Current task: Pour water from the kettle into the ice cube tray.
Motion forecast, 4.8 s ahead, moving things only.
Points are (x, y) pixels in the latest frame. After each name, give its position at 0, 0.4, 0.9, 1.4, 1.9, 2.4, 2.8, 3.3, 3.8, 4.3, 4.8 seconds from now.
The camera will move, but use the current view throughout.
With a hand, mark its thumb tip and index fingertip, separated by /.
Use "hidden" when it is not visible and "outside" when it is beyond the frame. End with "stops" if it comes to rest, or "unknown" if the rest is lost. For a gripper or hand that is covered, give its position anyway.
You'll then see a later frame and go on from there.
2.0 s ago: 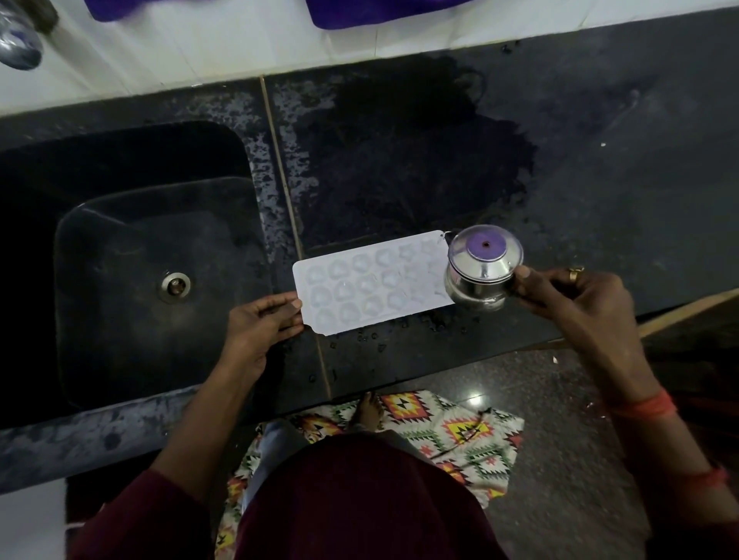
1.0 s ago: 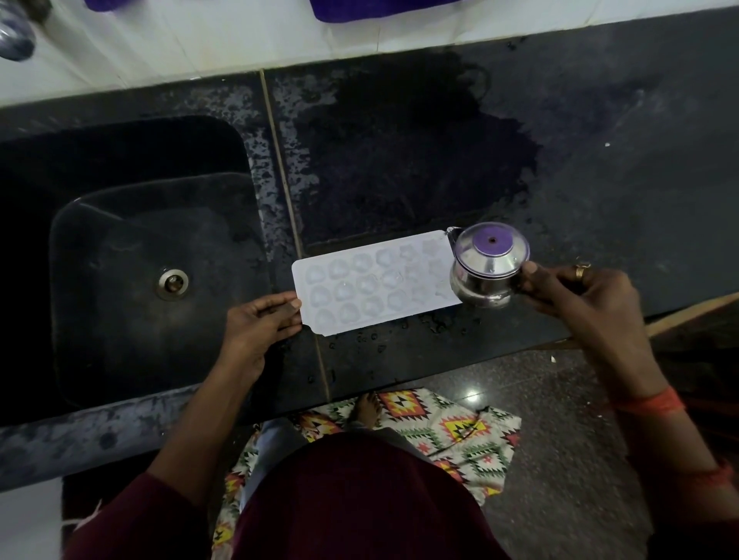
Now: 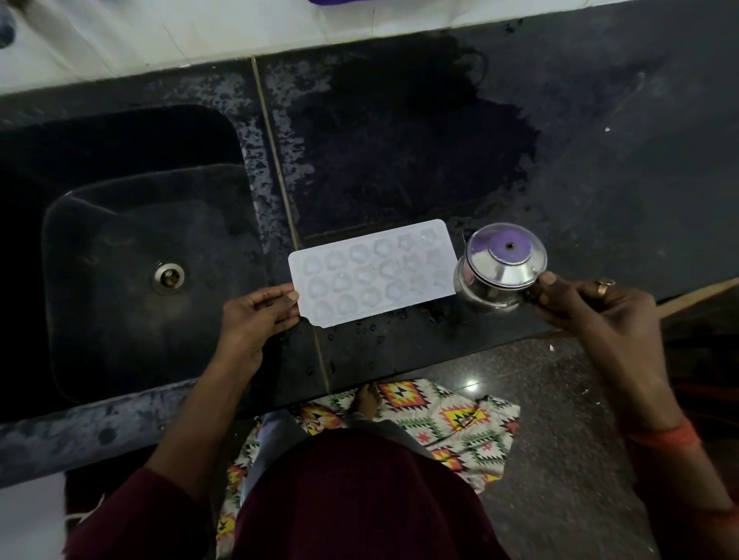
small steel kettle with lid: (501, 264) (495, 272) (495, 272) (495, 271) (500, 285) (494, 299) (496, 299) (497, 296) (489, 293) (472, 302) (475, 302)
right hand: (549, 277)/(536, 284) (540, 277)/(530, 293) (539, 280)/(530, 295) (540, 282)/(529, 297) (546, 299)/(536, 314) (537, 308)/(530, 321) (538, 308)/(531, 323) (542, 309)/(535, 327) (536, 309)/(528, 320) (518, 309)/(510, 319) (516, 309)/(512, 320)

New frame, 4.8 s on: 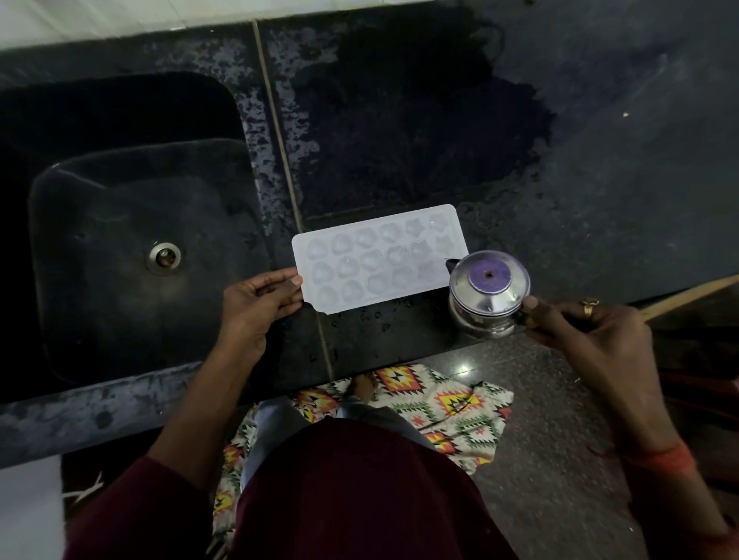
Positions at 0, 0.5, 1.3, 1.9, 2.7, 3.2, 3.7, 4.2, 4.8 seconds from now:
small steel kettle with lid: (488, 292) (491, 289) (476, 269) (477, 266) (478, 251) (468, 247) (467, 245) (467, 238) (444, 242)
right hand: (532, 301)/(526, 312) (538, 298)/(529, 308) (519, 275)/(514, 286) (522, 270)/(515, 286) (523, 253)/(517, 269) (509, 242)/(505, 261) (508, 240)/(504, 259) (510, 236)/(504, 252) (486, 237)/(484, 255)

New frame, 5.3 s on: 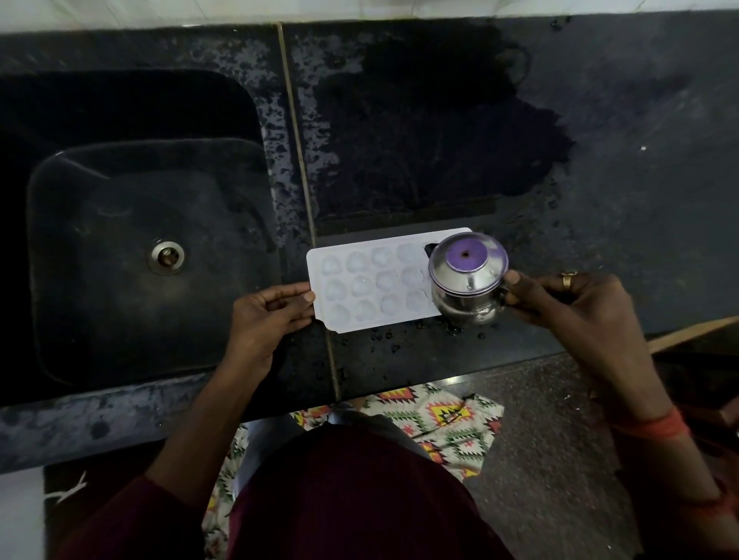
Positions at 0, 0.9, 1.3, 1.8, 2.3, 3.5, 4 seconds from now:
small steel kettle with lid: (466, 276) (478, 271) (474, 288) (474, 297) (474, 298) (484, 311) (477, 325)
right hand: (512, 276)/(507, 291) (528, 277)/(517, 290) (521, 291)/(515, 311) (518, 299)/(515, 316) (518, 299)/(517, 320) (534, 324)/(526, 335) (524, 332)/(521, 352)

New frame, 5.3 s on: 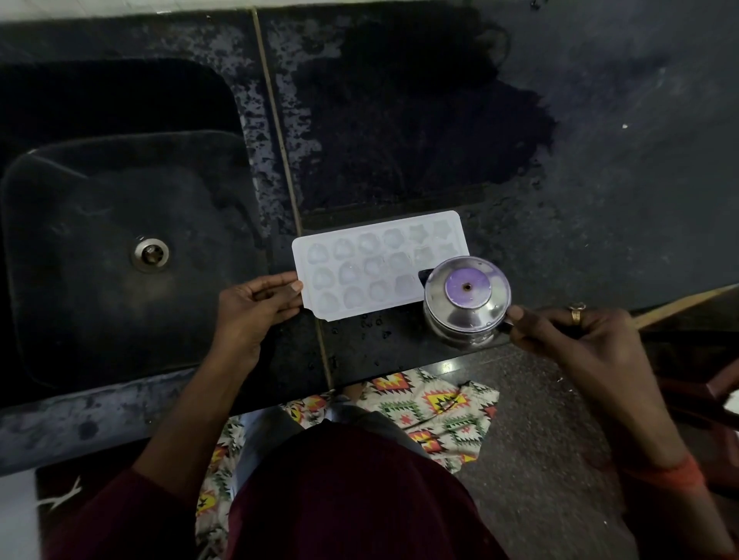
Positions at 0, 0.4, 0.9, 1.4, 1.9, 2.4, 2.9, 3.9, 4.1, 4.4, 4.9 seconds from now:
small steel kettle with lid: (466, 301) (444, 308) (436, 312) (438, 312) (436, 311) (438, 294) (427, 279) (431, 271) (426, 262) (423, 254) (422, 253)
right hand: (513, 315)/(512, 333) (487, 316)/(487, 327) (477, 318)/(475, 330) (477, 317)/(478, 329) (474, 315)/(474, 329) (479, 299)/(479, 311) (464, 280)/(467, 297) (471, 273)/(474, 294) (465, 262)/(467, 280) (458, 249)/(460, 268) (455, 247)/(458, 265)

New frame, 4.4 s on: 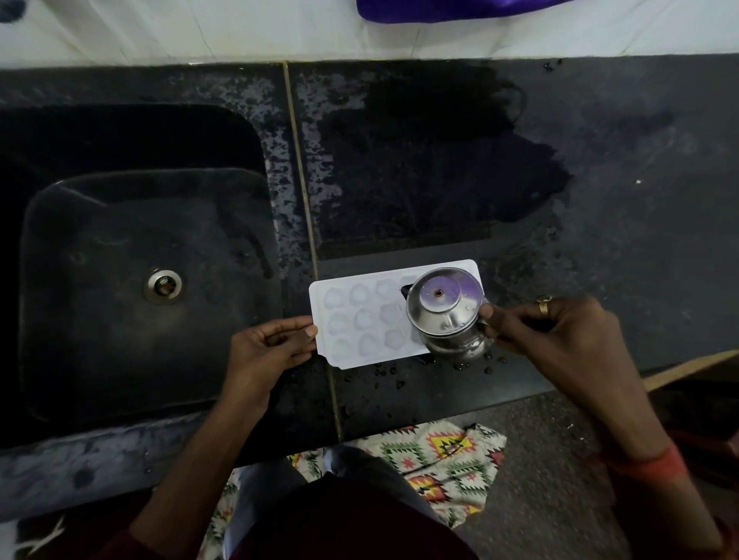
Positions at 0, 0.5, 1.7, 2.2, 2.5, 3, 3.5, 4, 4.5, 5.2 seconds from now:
small steel kettle with lid: (447, 311) (445, 310) (417, 309) (417, 308) (417, 308) (420, 306) (426, 334) (428, 337) (432, 339) (427, 352)
right hand: (484, 309)/(485, 327) (480, 307)/(483, 324) (450, 304)/(454, 320) (447, 300)/(451, 318) (447, 298)/(451, 314) (461, 305)/(463, 324) (459, 336)/(466, 354) (465, 342)/(468, 357) (470, 342)/(473, 357) (471, 360)/(465, 367)

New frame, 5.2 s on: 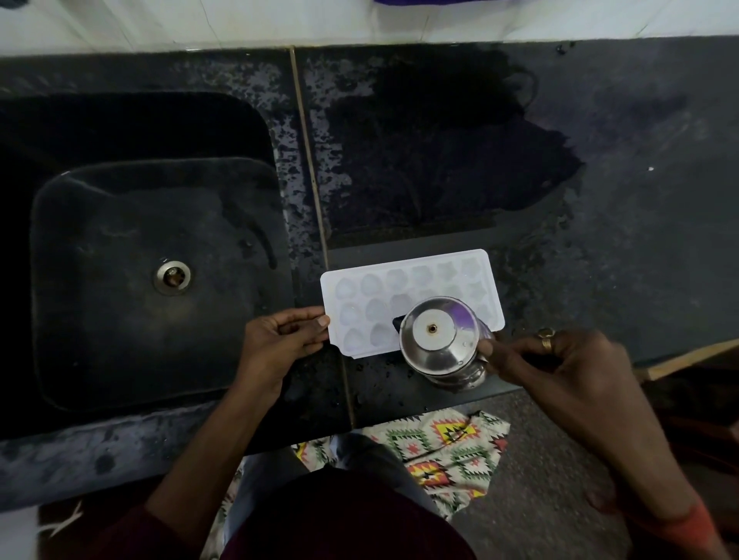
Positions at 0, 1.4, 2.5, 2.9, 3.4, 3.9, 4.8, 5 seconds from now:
small steel kettle with lid: (443, 342) (441, 359) (410, 360) (413, 352) (405, 330) (401, 325) (400, 316) (399, 309)
right hand: (488, 350)/(480, 356) (483, 362)/(477, 375) (445, 370)/(438, 379) (455, 352)/(448, 358) (436, 337)/(439, 351) (427, 332)/(433, 345) (436, 322)/(433, 333) (432, 314)/(433, 325)

